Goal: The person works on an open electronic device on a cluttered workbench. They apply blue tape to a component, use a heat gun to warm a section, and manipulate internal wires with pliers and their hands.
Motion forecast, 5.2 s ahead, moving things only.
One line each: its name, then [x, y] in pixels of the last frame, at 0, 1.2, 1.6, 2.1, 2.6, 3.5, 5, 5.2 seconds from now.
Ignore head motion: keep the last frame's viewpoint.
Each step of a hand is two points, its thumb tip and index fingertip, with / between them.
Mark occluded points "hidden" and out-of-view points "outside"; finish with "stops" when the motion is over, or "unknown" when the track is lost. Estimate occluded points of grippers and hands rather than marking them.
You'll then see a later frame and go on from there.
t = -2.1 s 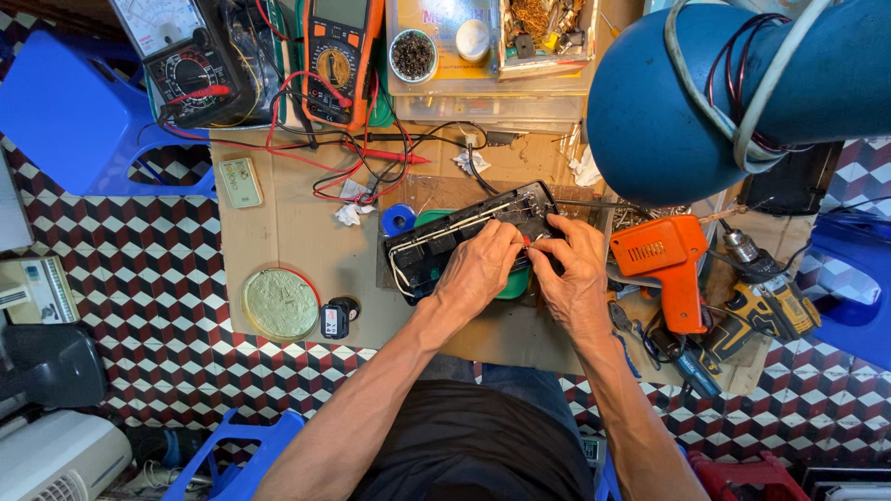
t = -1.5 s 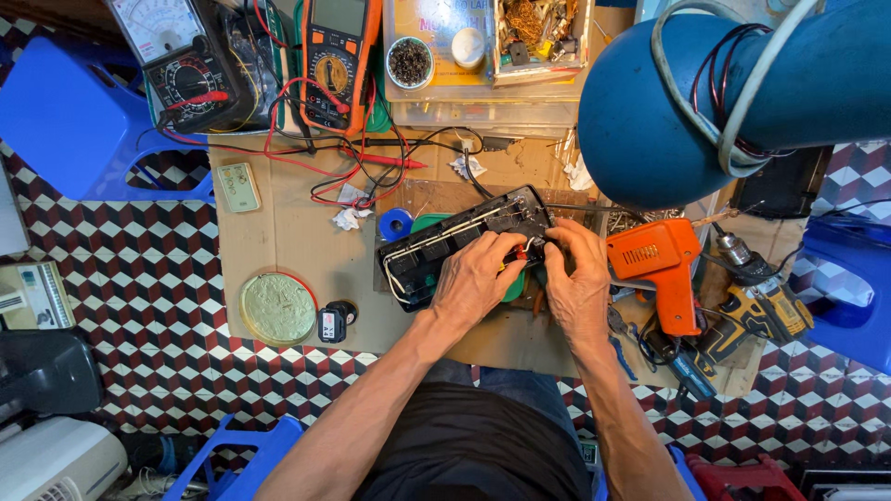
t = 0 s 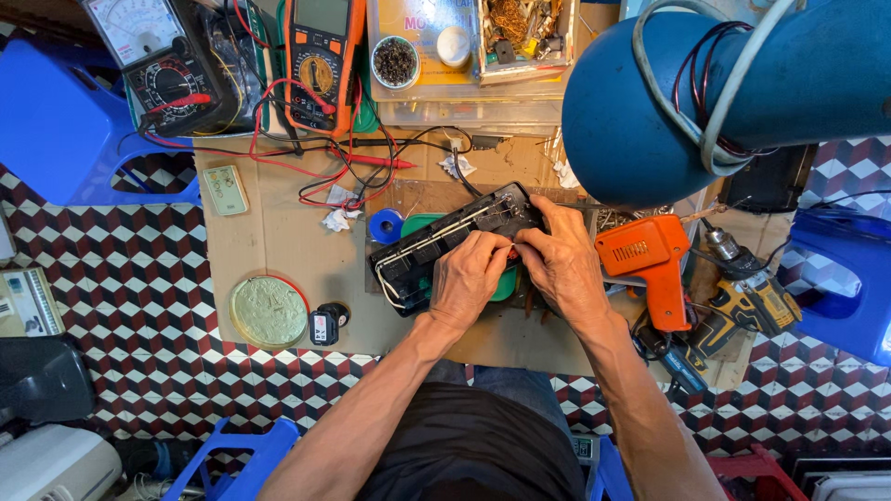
right hand: [520, 251]/[520, 236] [530, 253]/[539, 230] [529, 250]/[537, 231] [523, 260]/[522, 239] [522, 260]/[516, 238] [523, 253]/[524, 233] [519, 253]/[522, 244] [520, 256]/[522, 247]

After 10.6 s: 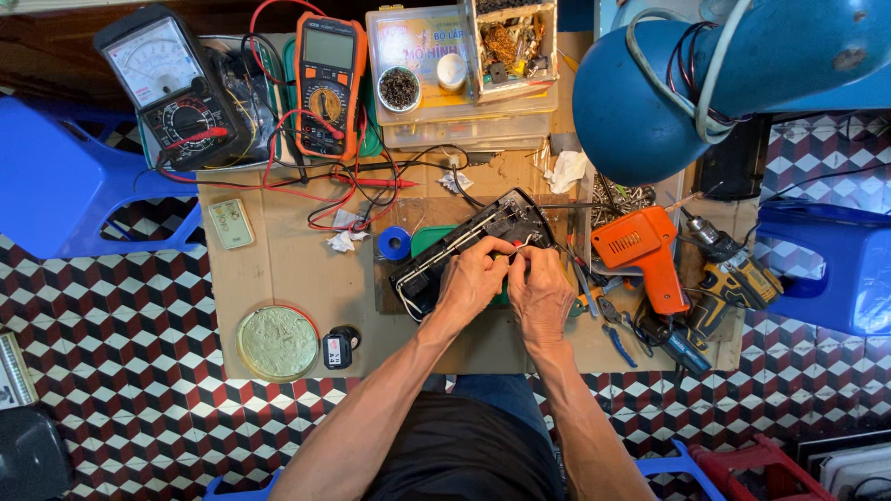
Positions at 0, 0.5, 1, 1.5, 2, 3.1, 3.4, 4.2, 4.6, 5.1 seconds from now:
left hand: [505, 259]/[509, 254] [504, 258]/[511, 252] [508, 254]/[503, 242] [509, 249]/[501, 247] [513, 248]/[503, 251] [500, 241]/[495, 245] [495, 236]/[494, 246] [509, 256]/[509, 245] stops
right hand: [520, 256]/[524, 254] [556, 242]/[557, 243] [524, 242]/[522, 230] stops

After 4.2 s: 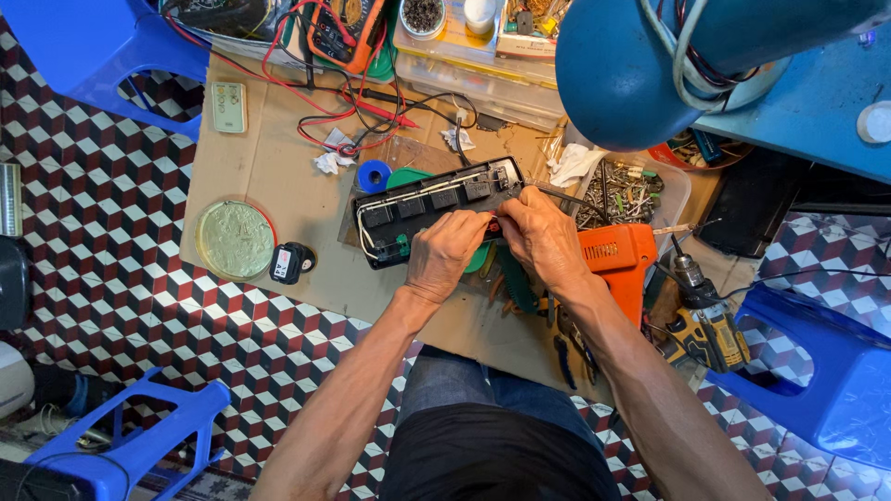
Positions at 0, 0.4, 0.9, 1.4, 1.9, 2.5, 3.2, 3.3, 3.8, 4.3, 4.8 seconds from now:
left hand: [483, 229]/[486, 217] [483, 227]/[483, 219] [482, 223]/[478, 215] [484, 222]/[482, 217] [483, 218]/[480, 217] [485, 217]/[480, 217] [480, 219]/[477, 222] [484, 222]/[479, 222] [478, 209]/[473, 209] stops
right hand: [502, 223]/[503, 214] [502, 222]/[503, 213] [503, 221]/[504, 212] [503, 220]/[503, 210] [502, 221]/[503, 214] [501, 218]/[501, 210] [503, 225]/[504, 212] [533, 230]/[538, 210] [508, 327]/[523, 322] [534, 310]/[550, 304] [545, 312]/[577, 298]

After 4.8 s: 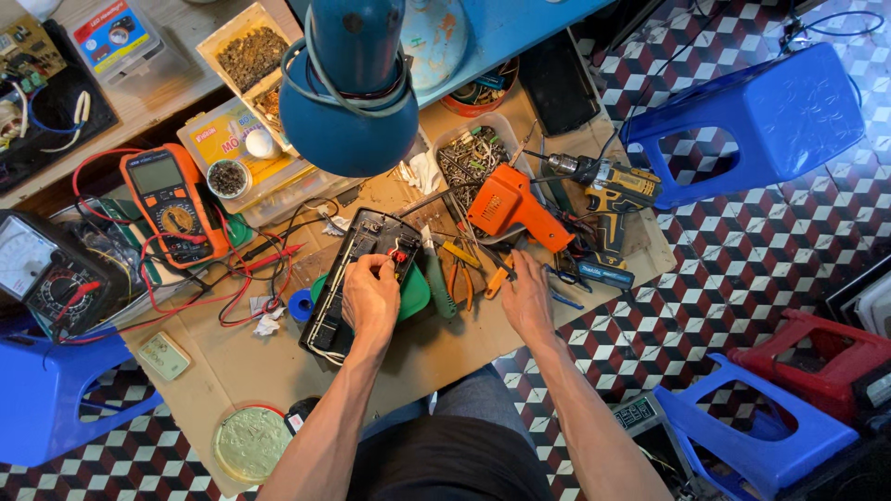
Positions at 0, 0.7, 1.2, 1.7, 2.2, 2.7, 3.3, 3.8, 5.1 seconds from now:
open black power strip: [361, 287] [361, 285] [362, 297] [362, 297] [362, 297] [362, 297] [362, 297] [362, 297] [377, 301]
red-handled needle-nose pliers: hidden hidden hidden [581, 240] [581, 240] [581, 232] [581, 223] [656, 202] [413, 333]
left hand: [388, 262]/[385, 264] [391, 259]/[387, 259] [529, 299]/[522, 294] [552, 257]/[544, 266] [573, 255]/[549, 254] [576, 289]/[567, 275] [499, 352]/[492, 342] [379, 358]/[370, 346] [376, 298]/[352, 273]
right hand: [505, 281]/[515, 252] [624, 255]/[627, 249] [597, 241]/[609, 228] [615, 247]/[628, 229] [616, 245]/[634, 223] [572, 209]/[574, 197] [574, 216]/[576, 205] [627, 220]/[618, 210] [409, 320]/[391, 332]

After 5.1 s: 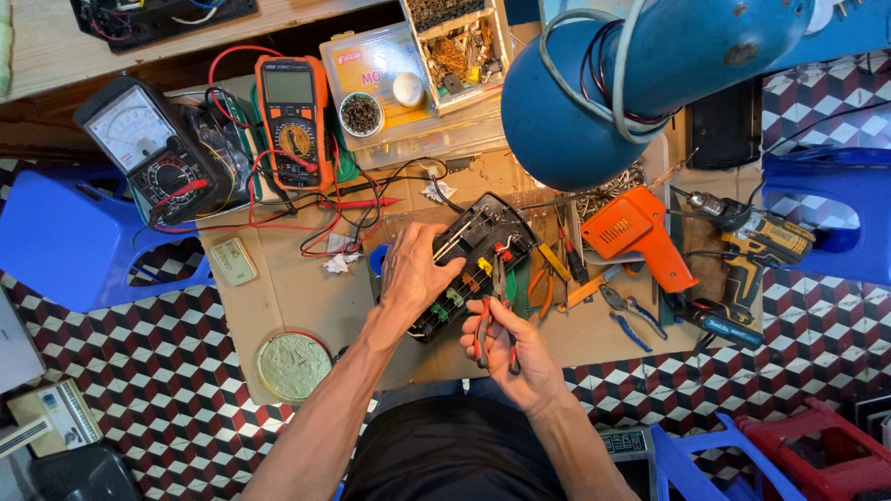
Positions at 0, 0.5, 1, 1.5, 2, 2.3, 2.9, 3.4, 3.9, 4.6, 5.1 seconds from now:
open black power strip: [462, 267] [461, 267] [463, 267] [463, 265] [459, 266] [452, 259] [446, 253] [453, 272] [453, 271] [463, 266] [461, 262]
red-handled needle-nose pliers: [496, 315] [534, 301] [537, 289] [537, 286] [536, 284] [536, 276] [529, 265] [536, 302] [514, 310] [482, 292] [479, 293]
left hand: [461, 264]/[443, 229] [468, 267]/[455, 217] [463, 268]/[453, 211] [463, 268]/[452, 211] [464, 268]/[454, 215] [466, 271]/[460, 217] [462, 266]/[450, 211] [453, 258]/[451, 218] [448, 251]/[460, 229] stops
right hand: [499, 302]/[474, 307] [530, 316]/[534, 312] [535, 300]/[536, 283] [538, 300]/[538, 285] [540, 300]/[544, 292] [540, 290]/[556, 292] [532, 273]/[558, 282] [530, 304]/[536, 325] [523, 307]/[488, 318] [493, 287]/[462, 291] [487, 287]/[457, 296]

